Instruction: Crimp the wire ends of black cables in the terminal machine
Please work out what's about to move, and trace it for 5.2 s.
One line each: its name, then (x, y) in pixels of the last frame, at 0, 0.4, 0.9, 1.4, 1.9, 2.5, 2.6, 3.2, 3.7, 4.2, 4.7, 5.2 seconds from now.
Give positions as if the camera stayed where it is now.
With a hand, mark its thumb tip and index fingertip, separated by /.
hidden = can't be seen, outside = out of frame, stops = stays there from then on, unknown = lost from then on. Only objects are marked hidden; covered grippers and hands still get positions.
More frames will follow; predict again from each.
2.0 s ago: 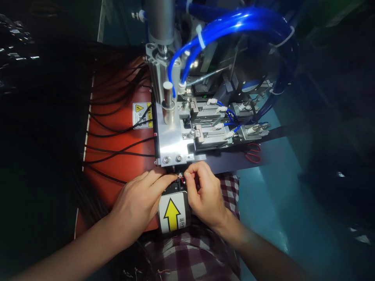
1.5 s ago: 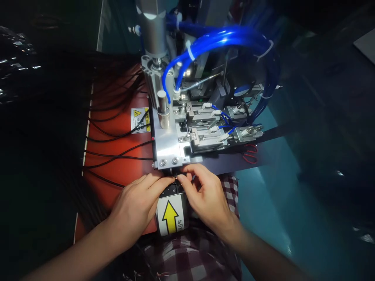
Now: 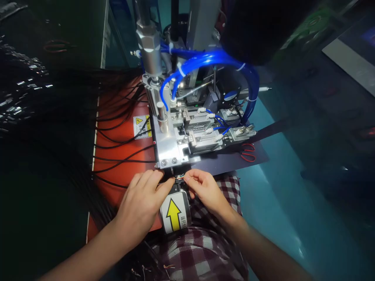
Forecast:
black cable with stripped wire ends: (176, 180) (176, 179) (176, 179) (177, 178) (156, 183) (119, 187) (124, 164) stops
black cable with stripped wire ends: hidden hidden hidden hidden hidden hidden hidden hidden (103, 255) (145, 219) (171, 210) (187, 198)
left hand: (163, 188)/(173, 179) (160, 192)/(174, 180) (163, 189)/(175, 179) (165, 191)/(177, 179) (141, 212)/(153, 189) (140, 206)/(150, 185) (141, 195)/(148, 175) (106, 257)/(105, 262) (101, 259)/(111, 269) (131, 222)/(139, 220) (164, 225)/(169, 218) (192, 201)/(186, 205)
right hand: (184, 174)/(185, 182) (181, 171)/(182, 179) (181, 170)/(183, 181) (181, 169)/(184, 180) (185, 168)/(187, 180) (201, 179)/(201, 191) (200, 180)/(201, 192) (212, 185)/(211, 194) (210, 192)/(210, 203) (200, 202)/(200, 203) (186, 203)/(187, 207) (200, 192)/(198, 192)

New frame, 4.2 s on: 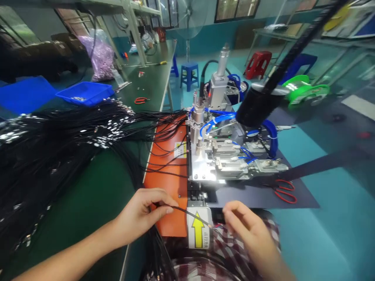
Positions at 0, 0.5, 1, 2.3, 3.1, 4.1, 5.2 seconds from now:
black cable with stripped wire ends: (183, 210) (200, 213) (213, 207) (209, 204) (208, 204) (209, 204) (211, 209)
left hand: (175, 208)/(179, 210) (194, 222)/(198, 219) (218, 208)/(213, 213) (211, 203)/(213, 213) (210, 199)/(208, 207) (211, 205)/(209, 207) (213, 208)/(212, 212)
right hand: (225, 214)/(225, 218) (212, 211)/(213, 215) (226, 205)/(223, 206) (214, 200)/(214, 209) (209, 206)/(210, 212) (217, 211)/(216, 210) (218, 211)/(217, 217)

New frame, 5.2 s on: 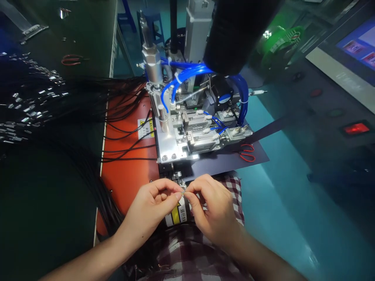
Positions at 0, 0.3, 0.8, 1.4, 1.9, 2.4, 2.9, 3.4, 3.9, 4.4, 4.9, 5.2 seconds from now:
black cable with stripped wire ends: (182, 193) (181, 190) (181, 191) (180, 191) (181, 192) (182, 196) (181, 189) (175, 177) (177, 174) stops
left hand: (184, 192)/(183, 195) (182, 190)/(180, 194) (181, 190)/(180, 196) (181, 189)/(180, 196) (183, 192)/(181, 197) (185, 191)/(180, 204) (184, 189)/(181, 196) (169, 180)/(174, 179) (166, 182)/(177, 175) stops
right hand: (189, 193)/(189, 199) (193, 188)/(190, 192) (186, 192)/(187, 199) (184, 193)/(183, 194) (185, 189)/(187, 196) (189, 194)/(191, 203) (185, 189)/(189, 197) (184, 172)/(187, 177) stops

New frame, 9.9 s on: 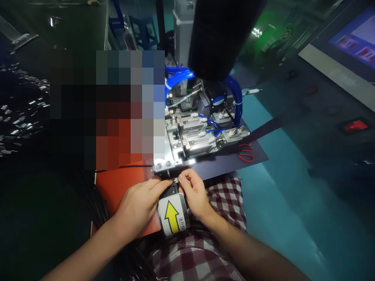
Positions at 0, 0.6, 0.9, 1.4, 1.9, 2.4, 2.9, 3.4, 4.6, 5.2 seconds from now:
black cable with stripped wire ends: (173, 181) (174, 181) (174, 181) (174, 180) (174, 181) (174, 181) (153, 195) (142, 196) (171, 181) (176, 180)
left hand: (163, 189)/(172, 184) (163, 190)/(173, 184) (163, 189)/(173, 184) (163, 189)/(173, 184) (163, 190)/(173, 184) (164, 190)/(172, 184) (143, 212)/(142, 206) (99, 213)/(120, 208) (160, 198)/(173, 183) (164, 196)/(174, 183)
right hand: (180, 174)/(182, 181) (186, 177)/(178, 177) (185, 178)/(180, 178) (186, 178)/(180, 176) (184, 179)/(178, 178) (186, 174)/(182, 177) (179, 176)/(182, 183) (178, 177)/(183, 183) (178, 174)/(182, 183) (187, 169)/(182, 180)

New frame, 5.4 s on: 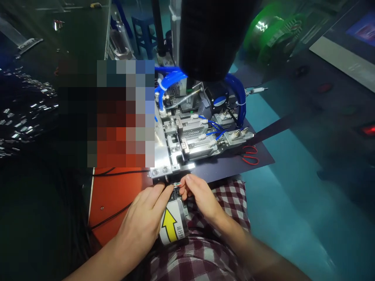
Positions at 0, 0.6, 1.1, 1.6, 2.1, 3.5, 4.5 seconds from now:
black cable with stripped wire ends: (174, 186) (144, 198) (142, 197) (120, 187) stops
black cable with stripped wire ends: hidden hidden hidden hidden (134, 219) (166, 213) (166, 208)
left hand: (163, 204)/(173, 187) (137, 227)/(140, 199) (135, 224)/(139, 198) (119, 212)/(139, 202) (117, 223)/(131, 219) (172, 213)/(164, 218) (168, 203)/(171, 204)
right hand: (185, 173)/(180, 186) (176, 181)/(180, 188) (206, 179)/(201, 189) (210, 186)/(206, 194) (205, 198)/(204, 199) (170, 213)/(176, 212) (170, 208)/(170, 218)

